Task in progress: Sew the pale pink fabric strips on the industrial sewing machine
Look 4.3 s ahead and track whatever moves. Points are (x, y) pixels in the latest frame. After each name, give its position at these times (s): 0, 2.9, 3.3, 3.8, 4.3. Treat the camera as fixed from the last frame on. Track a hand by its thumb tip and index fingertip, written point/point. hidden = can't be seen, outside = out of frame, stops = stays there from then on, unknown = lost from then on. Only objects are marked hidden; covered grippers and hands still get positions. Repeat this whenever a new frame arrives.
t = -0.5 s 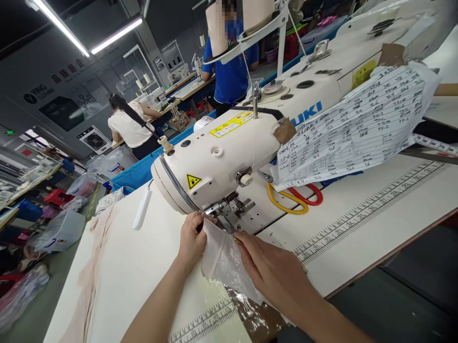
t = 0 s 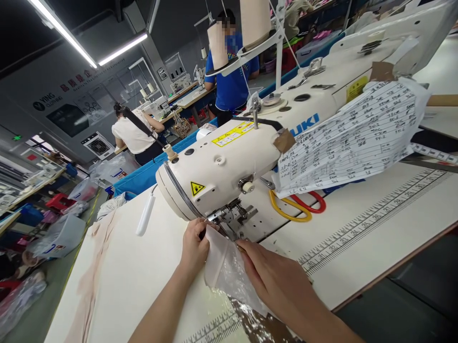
pale pink sheer fabric piece: (226, 267) (253, 293) (254, 293) (248, 288) (235, 273)
wooden-handled awl: (240, 248) hidden (274, 302) (264, 290) (257, 285)
left hand: (210, 229)/(217, 231) (227, 263)/(229, 236) (231, 267)/(230, 238) (230, 265)/(227, 235) (213, 246)/(216, 227)

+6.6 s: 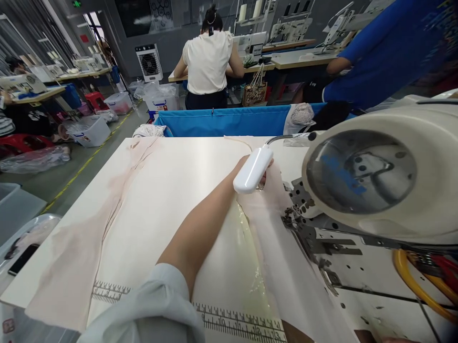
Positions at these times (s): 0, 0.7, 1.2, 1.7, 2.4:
pale pink sheer fabric piece: hidden hidden (293, 267) (288, 272) (285, 246)

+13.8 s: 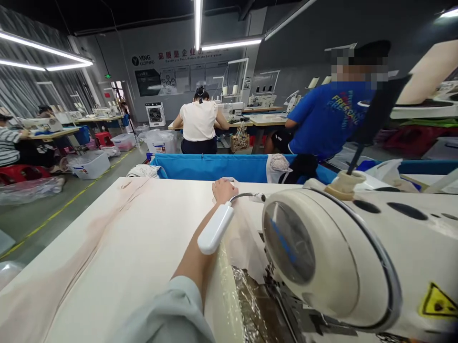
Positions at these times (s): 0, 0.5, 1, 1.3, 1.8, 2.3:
pale pink sheer fabric piece: (243, 233) (234, 253) (214, 298) (212, 305) (220, 298) (221, 297)
wooden-handled awl: hidden hidden (247, 326) (243, 325) (251, 334) (267, 337)

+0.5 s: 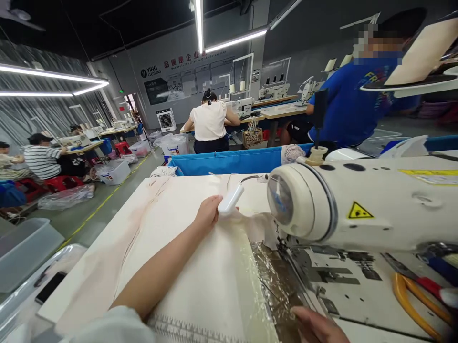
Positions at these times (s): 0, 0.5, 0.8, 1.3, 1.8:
pale pink sheer fabric piece: (252, 231) (237, 253) (235, 260) (242, 257) (242, 256)
wooden-handled awl: hidden (263, 268) (260, 269) (266, 272) (279, 275)

